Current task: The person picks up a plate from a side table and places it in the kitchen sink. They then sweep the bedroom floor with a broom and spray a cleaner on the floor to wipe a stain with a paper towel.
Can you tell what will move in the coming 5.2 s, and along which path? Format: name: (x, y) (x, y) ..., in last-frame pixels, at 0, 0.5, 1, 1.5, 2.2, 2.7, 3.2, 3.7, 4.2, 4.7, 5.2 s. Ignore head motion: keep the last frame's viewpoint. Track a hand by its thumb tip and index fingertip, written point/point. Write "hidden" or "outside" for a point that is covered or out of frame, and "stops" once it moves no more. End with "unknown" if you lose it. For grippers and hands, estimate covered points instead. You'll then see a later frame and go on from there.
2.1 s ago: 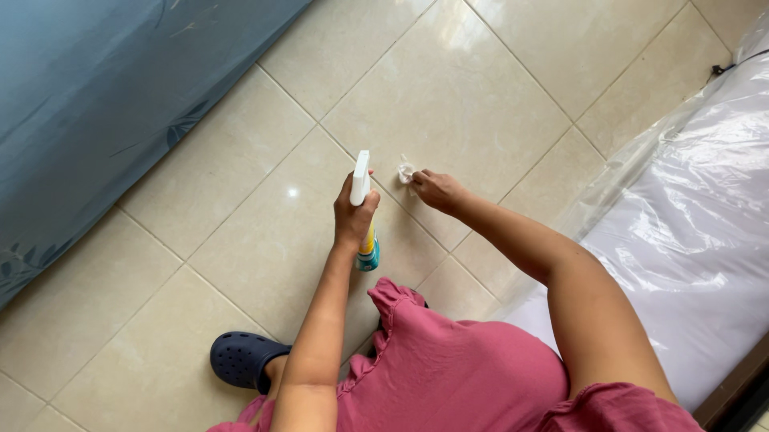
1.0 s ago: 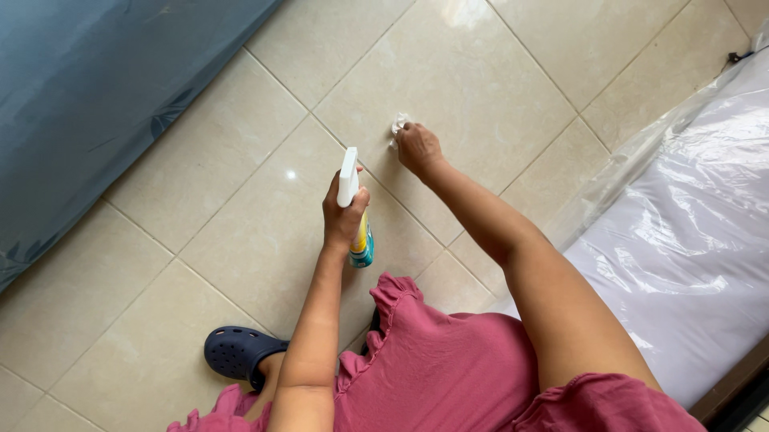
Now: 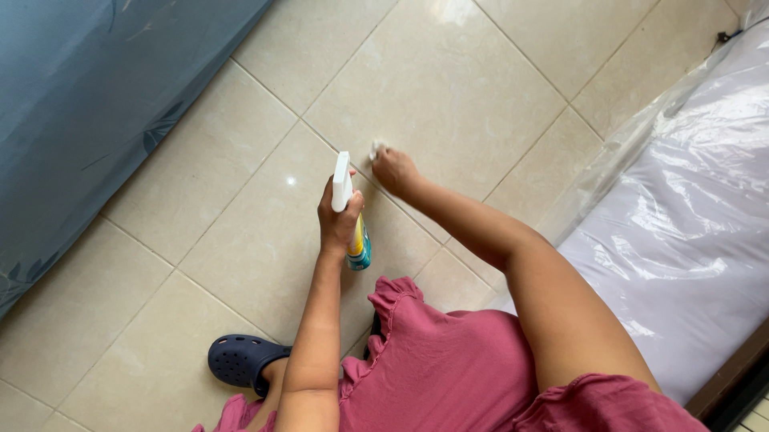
yellow and teal spray bottle: (352, 216) (346, 217) (351, 232) (345, 232) (347, 231) (300, 165) (87, 143) hidden hidden hidden hidden
crumpled white paper towel: (377, 149) (376, 163) (377, 173) (356, 141) (375, 194) (367, 149) (385, 150) hidden hidden hidden hidden
left hand: (357, 194)/(352, 172) (351, 192)/(346, 169) (356, 204)/(355, 184) (347, 207)/(344, 186) (349, 206)/(345, 186) (313, 142)/(315, 121) (127, 95)/(142, 52) unknown
right hand: (383, 164)/(385, 161) (380, 178)/(380, 172) (386, 182)/(381, 176) (363, 148)/(359, 143) (383, 192)/(381, 188) (373, 149)/(379, 154) (383, 157)/(385, 138) unknown

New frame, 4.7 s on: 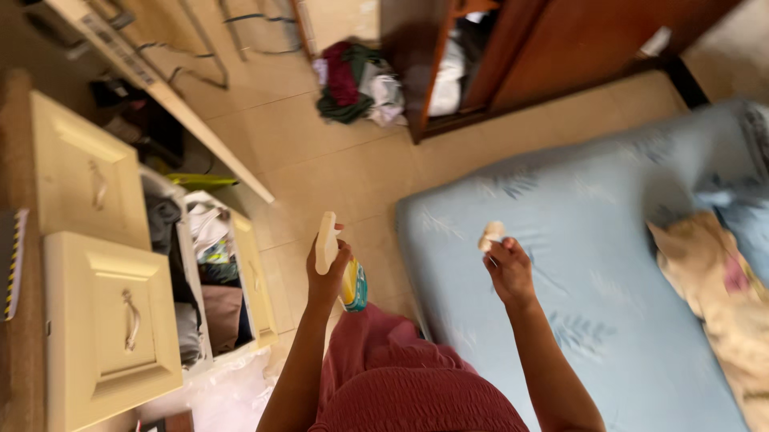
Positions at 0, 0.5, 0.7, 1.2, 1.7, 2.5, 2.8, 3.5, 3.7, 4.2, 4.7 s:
yellow and teal spray bottle: (344, 269) (237, 122) (213, 51) outside outside outside outside outside outside outside outside
crumpled white paper towel: (491, 235) (385, 70) (393, 39) outside outside outside outside outside outside outside outside
patterned mesh curtain panel: (262, 24) (262, 24) (262, 24) (262, 24) outside outside hidden hidden hidden hidden hidden
patterned mesh curtain panel: (180, 42) (180, 42) (180, 42) (180, 42) (180, 42) outside hidden hidden hidden hidden hidden
left hand: (348, 250)/(341, 230) (236, 105)/(223, 89) (212, 35)/(200, 19) outside outside outside outside outside outside outside outside
right hand: (493, 246)/(506, 249) (387, 80)/(398, 79) (393, 46)/(404, 45) outside outside outside outside outside outside outside outside

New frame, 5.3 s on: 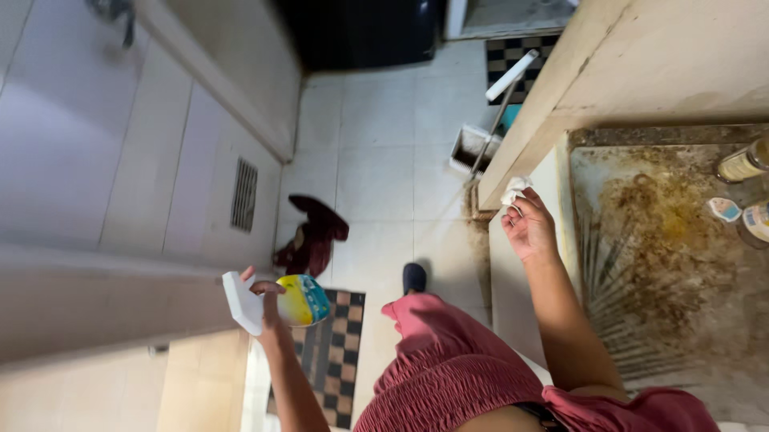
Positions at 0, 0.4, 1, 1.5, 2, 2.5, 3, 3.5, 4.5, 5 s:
yellow and teal spray bottle: (282, 302) (294, 115) outside outside outside outside outside outside outside (564, 100)
crumpled white paper towel: (515, 191) (478, 44) outside outside outside hidden hidden hidden hidden hidden
left hand: (272, 291)/(250, 270) (291, 113)/(275, 95) outside outside outside outside outside outside outside/(444, 7) (532, 110)/(556, 140)
right hand: (516, 199)/(525, 189) (478, 55)/(485, 43) outside outside outside outside outside outside outside/(420, 2) (376, 124)/(361, 154)

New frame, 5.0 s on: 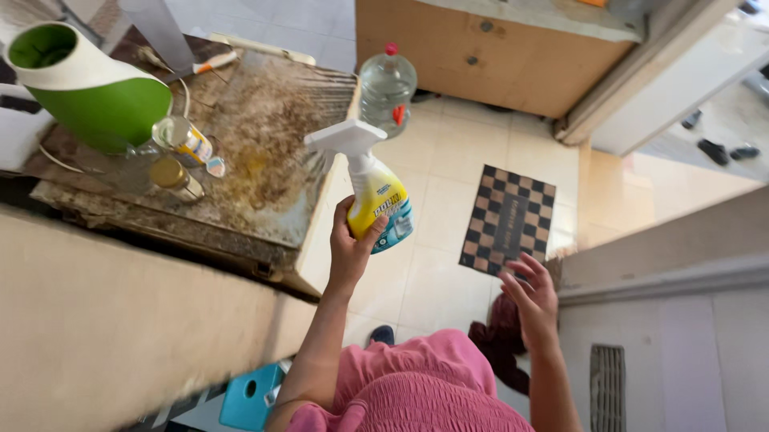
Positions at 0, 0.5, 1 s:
yellow and teal spray bottle: (373, 196) (245, 151) (265, 152)
left hand: (383, 220)/(365, 200) (277, 166)/(244, 171) (323, 124)/(294, 128)
right hand: (507, 279)/(521, 253) (465, 137)/(464, 117) (412, 72)/(405, 57)

